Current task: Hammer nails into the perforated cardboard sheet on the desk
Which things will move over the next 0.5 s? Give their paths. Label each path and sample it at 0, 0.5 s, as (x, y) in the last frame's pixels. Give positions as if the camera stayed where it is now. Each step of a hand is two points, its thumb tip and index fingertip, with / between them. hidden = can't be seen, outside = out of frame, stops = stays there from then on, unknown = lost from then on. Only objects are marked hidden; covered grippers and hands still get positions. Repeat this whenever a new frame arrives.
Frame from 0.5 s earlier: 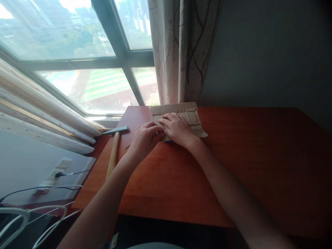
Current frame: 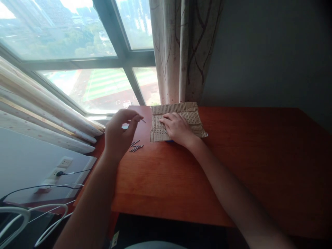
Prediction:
thin dark metal nail: (143, 120) (135, 143)
left hand: (138, 118)/(139, 117) (133, 145)/(134, 144)

